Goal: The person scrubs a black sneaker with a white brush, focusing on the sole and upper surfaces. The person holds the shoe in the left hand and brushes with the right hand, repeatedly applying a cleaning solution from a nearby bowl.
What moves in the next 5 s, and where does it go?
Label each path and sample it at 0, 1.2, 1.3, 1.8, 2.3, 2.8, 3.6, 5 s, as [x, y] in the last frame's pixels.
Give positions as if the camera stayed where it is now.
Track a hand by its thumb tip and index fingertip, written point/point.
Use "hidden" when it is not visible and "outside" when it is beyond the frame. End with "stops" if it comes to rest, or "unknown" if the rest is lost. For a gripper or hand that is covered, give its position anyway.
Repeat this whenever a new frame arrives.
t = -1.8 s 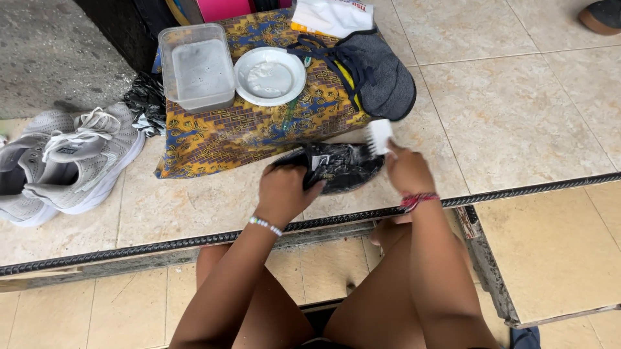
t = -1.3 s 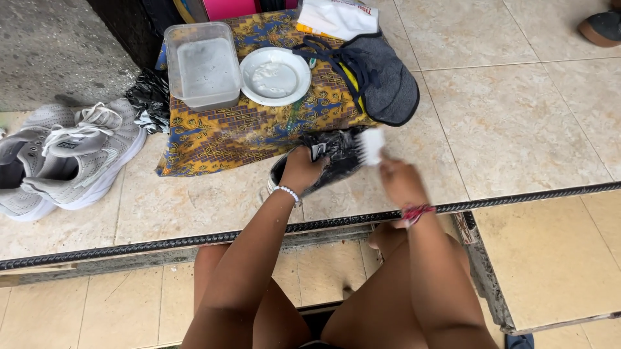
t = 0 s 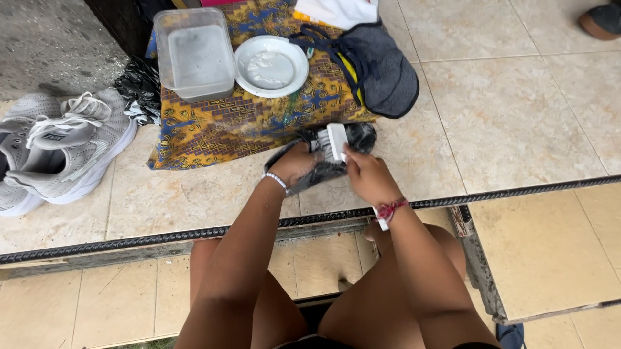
black sneaker with gum sole: [322, 160] [327, 155] [330, 157] [330, 160] [327, 157] [327, 159] [323, 159] [335, 155]
white scrub brush: [338, 148] [351, 143] [379, 140] [374, 149] [379, 139] [345, 147] [330, 155] [385, 136]
left hand: [321, 153]/[306, 144] [346, 165]/[323, 143] [331, 165]/[316, 146] [320, 130]/[317, 139] [314, 134]/[315, 141] [310, 133]/[321, 154] [316, 128]/[321, 137] [332, 162]/[317, 145]
right hand: [351, 167]/[342, 154] [364, 163]/[355, 150] [384, 159]/[376, 145] [380, 165]/[373, 155] [390, 150]/[383, 141] [357, 167]/[347, 151] [345, 177]/[334, 159] [394, 146]/[387, 138]

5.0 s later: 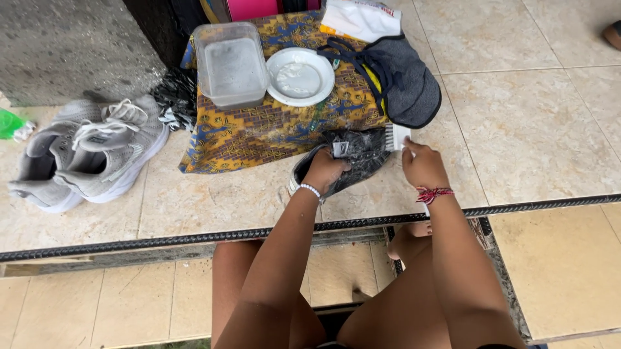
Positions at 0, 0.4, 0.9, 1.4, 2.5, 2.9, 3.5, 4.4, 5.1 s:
black sneaker with gum sole: [349, 160] [348, 160] [353, 160] [343, 155] [362, 171] [358, 182] [360, 192] [381, 188] [357, 188]
white scrub brush: [400, 142] [386, 143] [388, 139] [370, 135] [373, 139] [349, 149] [345, 167] [289, 155] [334, 163]
left hand: [347, 167]/[332, 150] [348, 169]/[342, 156] [354, 157]/[340, 150] [363, 171]/[365, 148] [348, 160]/[350, 165] [350, 173]/[347, 183] [340, 178]/[339, 196] [339, 181]/[333, 199] [341, 180]/[333, 198]
right hand: [408, 152]/[402, 144] [397, 153]/[389, 146] [395, 152]/[390, 139] [386, 152]/[377, 131] [389, 153]/[378, 136] [362, 162]/[351, 158] [365, 182]/[349, 171] [301, 161]/[298, 163] [347, 163]/[340, 164]

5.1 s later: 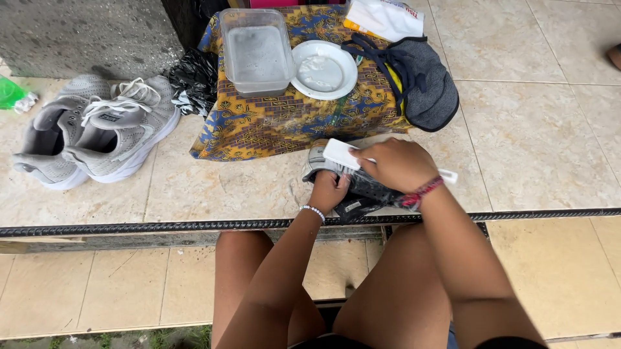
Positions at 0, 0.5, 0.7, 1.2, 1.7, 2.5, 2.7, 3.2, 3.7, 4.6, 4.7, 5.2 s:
black sneaker with gum sole: [361, 184] [360, 173] [357, 180] [359, 169] [355, 175] [353, 174] [355, 168] [349, 177] [347, 176] [354, 171] [352, 163] [348, 173]
white scrub brush: [346, 156] [409, 171] [372, 160] [408, 164] [345, 147] [346, 144] [416, 160] [347, 144] [337, 146] [362, 147] [403, 148] [345, 144]
left hand: [346, 175]/[336, 192] [340, 169]/[336, 194] [339, 169]/[334, 192] [337, 168]/[335, 189] [335, 171]/[329, 189] [335, 167]/[324, 189] [337, 172]/[329, 186] [329, 168]/[320, 188] [330, 168]/[323, 187] [335, 170]/[328, 185] [334, 170]/[327, 185] [328, 167]/[321, 191]
right hand: [361, 157]/[352, 157] [426, 174]/[414, 169] [389, 164]/[378, 161] [423, 164]/[413, 162] [360, 151]/[350, 146] [358, 144]/[355, 150] [435, 159]/[421, 159] [359, 148]/[352, 149] [353, 154]/[342, 149] [379, 148]/[368, 145] [422, 148]/[410, 146] [360, 148]/[350, 145]

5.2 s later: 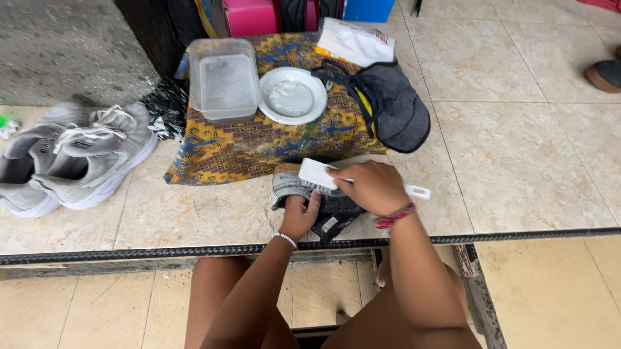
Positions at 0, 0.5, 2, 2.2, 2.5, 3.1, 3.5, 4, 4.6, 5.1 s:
white scrub brush: [324, 175] [347, 196] [340, 186] [395, 195] [336, 191] [326, 187] [356, 187] [375, 193] [379, 204] [380, 191]
left hand: [314, 194]/[308, 218] [309, 182]/[318, 213] [283, 175]/[311, 183] [289, 176]/[318, 195] [304, 176]/[328, 208] [306, 174]/[329, 207] [306, 178]/[329, 213] [293, 183]/[322, 212] [302, 183]/[327, 212] [302, 184]/[323, 213]
right hand: [338, 179]/[330, 176] [358, 205]/[354, 206] [356, 191]/[346, 185] [406, 200]/[398, 193] [353, 200]/[344, 198] [344, 199]/[332, 191] [372, 191]/[361, 185] [395, 198]/[384, 192] [396, 209]/[385, 205] [400, 200]/[390, 193]

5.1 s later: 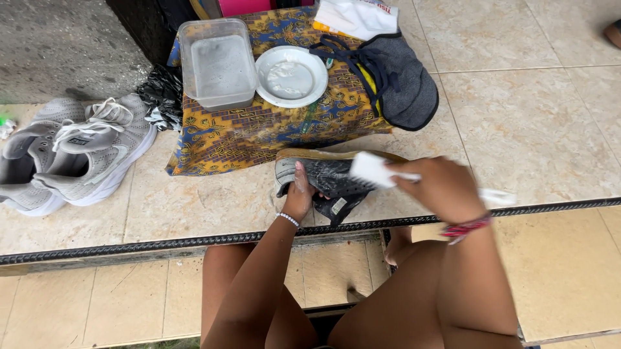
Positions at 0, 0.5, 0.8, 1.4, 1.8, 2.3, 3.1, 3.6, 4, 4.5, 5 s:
white scrub brush: [378, 172] [331, 167] [415, 171] [391, 173] [345, 176] [335, 183] [367, 168] [321, 167] [375, 165] [384, 168] [363, 172]
left hand: [299, 167]/[323, 196] [336, 197]/[331, 180] [346, 195]/[333, 210] [339, 198]/[315, 203] [334, 196]/[324, 203] [330, 191]/[323, 203] [334, 189]/[321, 208] [337, 186]/[328, 201] [331, 186]/[317, 206] stops
right hand: [400, 179]/[389, 173] [348, 173]/[337, 168] [433, 180]/[421, 170] [402, 179]/[391, 166] [363, 180]/[348, 172] [348, 189]/[340, 183] [386, 169]/[374, 161] [337, 173]/[324, 165] [391, 168]/[380, 160] [399, 174]/[389, 164] [380, 172]/[367, 165]

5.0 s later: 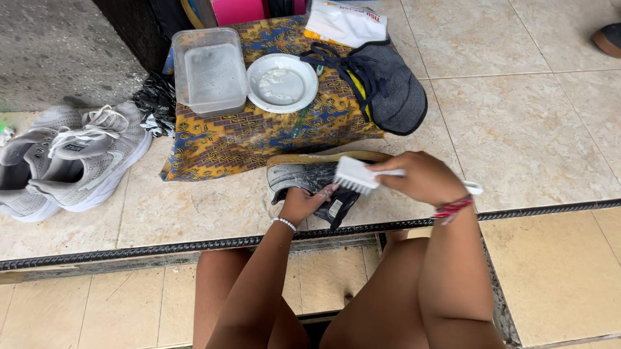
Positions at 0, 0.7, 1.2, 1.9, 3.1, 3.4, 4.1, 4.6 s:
black sneaker with gum sole: [328, 177] [328, 179] [329, 177] [331, 184] [331, 184] [337, 190] [333, 185] [319, 177]
white scrub brush: [363, 174] [360, 180] [376, 167] [367, 168] [380, 170] [308, 178] [331, 175] [347, 153]
left hand: [328, 190]/[317, 209] [331, 196]/[321, 204] [327, 196]/[319, 204] [337, 199]/[326, 205] [336, 203]/[326, 209] [337, 199]/[331, 189] [334, 195]/[333, 207] [252, 172]/[233, 170]
right hand: [379, 174]/[366, 167] [381, 182]/[366, 177] [394, 173]/[384, 163] [385, 173]/[373, 166] [397, 174]/[385, 165] [324, 182]/[311, 176] [352, 182]/[334, 164] [371, 159]/[369, 150]

